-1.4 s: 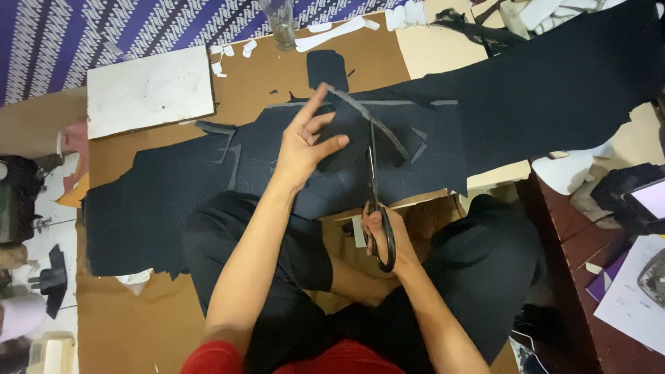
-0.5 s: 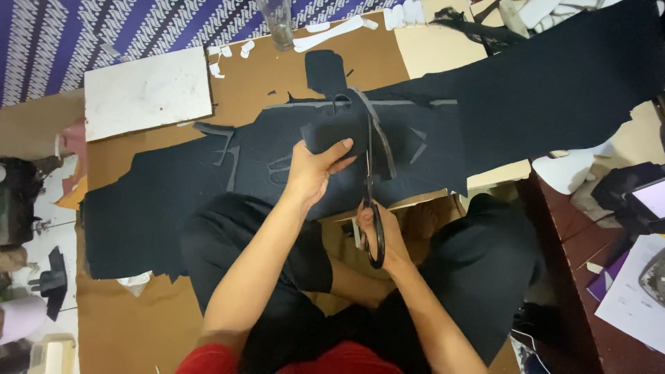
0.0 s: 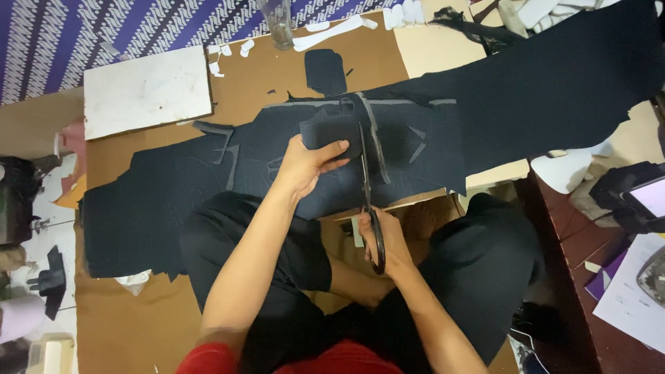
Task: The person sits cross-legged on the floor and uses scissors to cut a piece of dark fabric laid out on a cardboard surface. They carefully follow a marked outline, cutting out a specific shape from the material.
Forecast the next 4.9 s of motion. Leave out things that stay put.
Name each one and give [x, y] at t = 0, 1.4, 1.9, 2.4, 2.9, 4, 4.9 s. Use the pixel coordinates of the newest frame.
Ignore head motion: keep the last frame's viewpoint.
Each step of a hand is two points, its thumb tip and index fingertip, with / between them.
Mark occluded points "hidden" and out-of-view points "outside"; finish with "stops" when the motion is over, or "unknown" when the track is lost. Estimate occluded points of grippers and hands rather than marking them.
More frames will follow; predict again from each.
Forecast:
large black-handled scissors: [368, 195] [375, 193] [372, 192] [367, 185] [362, 188] [364, 181] [362, 177]
small dark fabric piece: [331, 135] [341, 149] [335, 131] [337, 134] [328, 128] [336, 136] [336, 136]
dark fabric offcuts with gray strip: [375, 138] [391, 140] [388, 141] [392, 141] [381, 143] [375, 155] [370, 159]
left hand: [349, 143]/[343, 128] [354, 151]/[352, 145] [342, 127]/[330, 104] [358, 143]/[343, 113] [350, 139]/[339, 108] [355, 151]/[349, 113] [354, 152]/[345, 110]
right hand: [361, 208]/[360, 236] [373, 207]/[360, 227] [372, 203]/[362, 227] [362, 195]/[354, 215] [356, 203]/[355, 225] [356, 194]/[355, 218] [353, 186]/[356, 215]

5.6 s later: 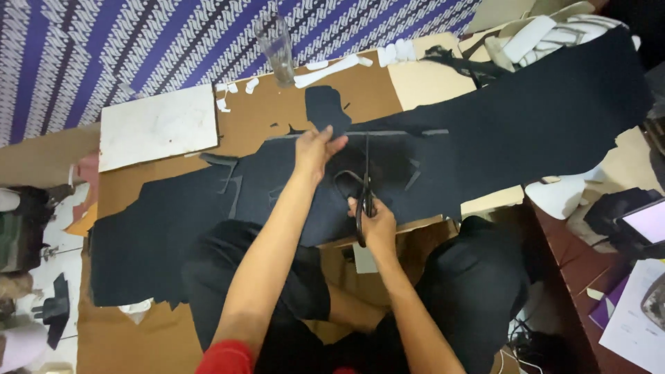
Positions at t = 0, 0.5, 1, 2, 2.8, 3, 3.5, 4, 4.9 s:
large black-handled scissors: [365, 191] [396, 192] [436, 184] [471, 186] [410, 183] [405, 191] [439, 175] [427, 180] [365, 221]
dark fabric offcuts with gray strip: [351, 181] [366, 188] [369, 190] [363, 244] hidden hidden hidden hidden hidden
left hand: [328, 128]/[322, 130] [365, 198]/[369, 172] [349, 196]/[361, 190] [365, 244]/[375, 247] [358, 200]/[323, 187] [358, 188]/[341, 182] [360, 185]/[350, 158] [351, 174]/[346, 157] [348, 179]/[342, 168]
right hand: [349, 198]/[354, 207] [375, 196]/[374, 212] [404, 196]/[409, 197] [437, 191]/[455, 201] [396, 191]/[408, 199] [386, 198]/[401, 207] [396, 189]/[414, 190] [400, 198]/[415, 194] [357, 231]/[351, 239]

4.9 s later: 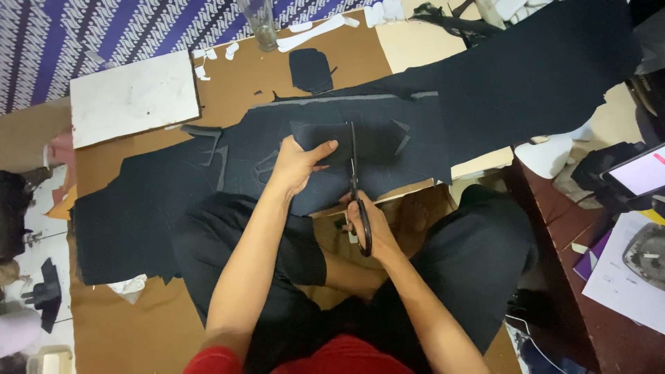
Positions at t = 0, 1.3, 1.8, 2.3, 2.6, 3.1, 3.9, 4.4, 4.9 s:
large black-handled scissors: [355, 187] [359, 185] [406, 146] [405, 146] [360, 192] [351, 193] stops
dark fabric panel: [332, 143] [334, 144] [338, 155] [333, 151] [314, 130] [319, 130] stops
left hand: [336, 145]/[330, 135] [342, 144]/[335, 130] [348, 155]/[329, 104] [354, 159]/[357, 140] [334, 144]/[325, 114] [338, 148]/[328, 116] stops
right hand: [348, 196]/[342, 207] [346, 203]/[352, 224] [362, 171]/[375, 164] [368, 160]/[372, 164] [353, 207]/[343, 210] [347, 205]/[338, 217] [346, 206]/[343, 223] [342, 205]/[345, 226] [341, 209]/[346, 228]

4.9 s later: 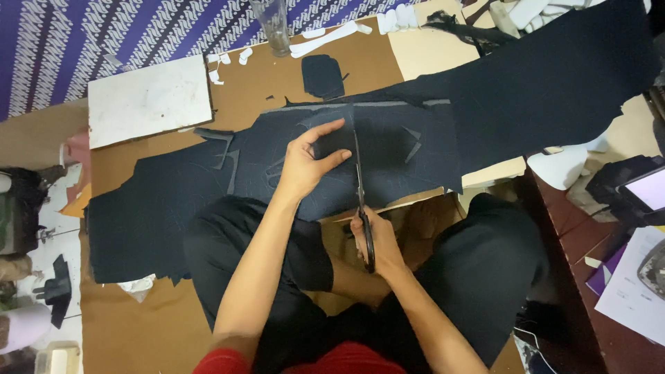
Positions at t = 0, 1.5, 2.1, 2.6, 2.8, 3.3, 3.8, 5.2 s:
large black-handled scissors: [362, 199] [372, 187] [375, 191] [371, 191] stops
dark fabric panel: [332, 138] [347, 145] [341, 134] [342, 134] [342, 135] [341, 139] [334, 138] [331, 145]
left hand: [351, 156]/[344, 124] [364, 170]/[358, 131] [339, 147]/[311, 98] [334, 136]/[332, 116] [352, 146]/[344, 131] [350, 145]/[348, 136] [344, 149]/[342, 141] [343, 156]/[342, 143]
right hand: [350, 216]/[354, 234] [369, 197]/[362, 220] [366, 202]/[364, 225] [361, 201]/[356, 225] [360, 203]/[355, 226] [365, 200]/[353, 209] [363, 204]/[356, 221] [356, 218]/[363, 235]

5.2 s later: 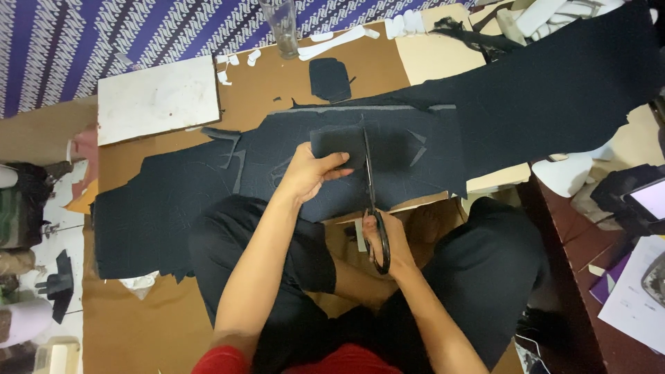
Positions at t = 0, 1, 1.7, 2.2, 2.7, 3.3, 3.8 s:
left hand: [349, 158]/[349, 145] [342, 154]/[339, 136] [357, 155]/[348, 129] [350, 147]/[341, 122] [352, 148]/[343, 124] [354, 150]/[345, 125] [357, 153]/[352, 131]
right hand: [360, 219]/[367, 238] [369, 210]/[368, 231] [369, 205]/[355, 215] [363, 207]/[358, 228] [360, 213]/[354, 227] [359, 212]/[357, 229] [364, 214]/[351, 218]

